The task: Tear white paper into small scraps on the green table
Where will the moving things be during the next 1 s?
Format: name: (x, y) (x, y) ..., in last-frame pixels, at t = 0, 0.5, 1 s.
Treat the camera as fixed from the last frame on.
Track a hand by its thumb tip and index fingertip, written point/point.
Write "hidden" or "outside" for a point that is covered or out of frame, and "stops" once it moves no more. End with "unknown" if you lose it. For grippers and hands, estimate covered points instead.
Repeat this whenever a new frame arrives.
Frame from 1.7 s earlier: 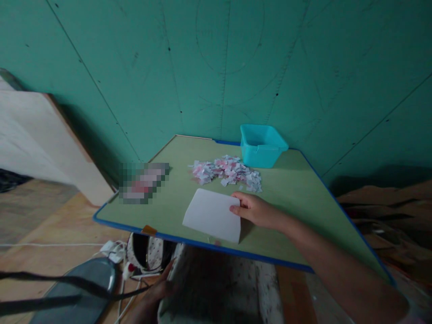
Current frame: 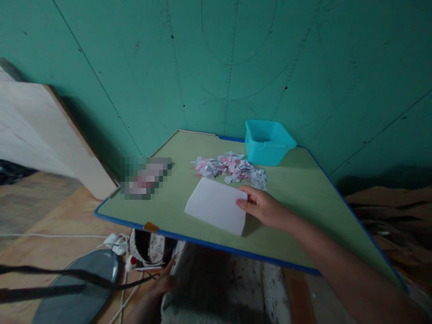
white paper sheet: (217, 205) (214, 210) (211, 215)
right hand: (235, 204)/(232, 201) (232, 208)/(229, 205) (229, 210)/(228, 210)

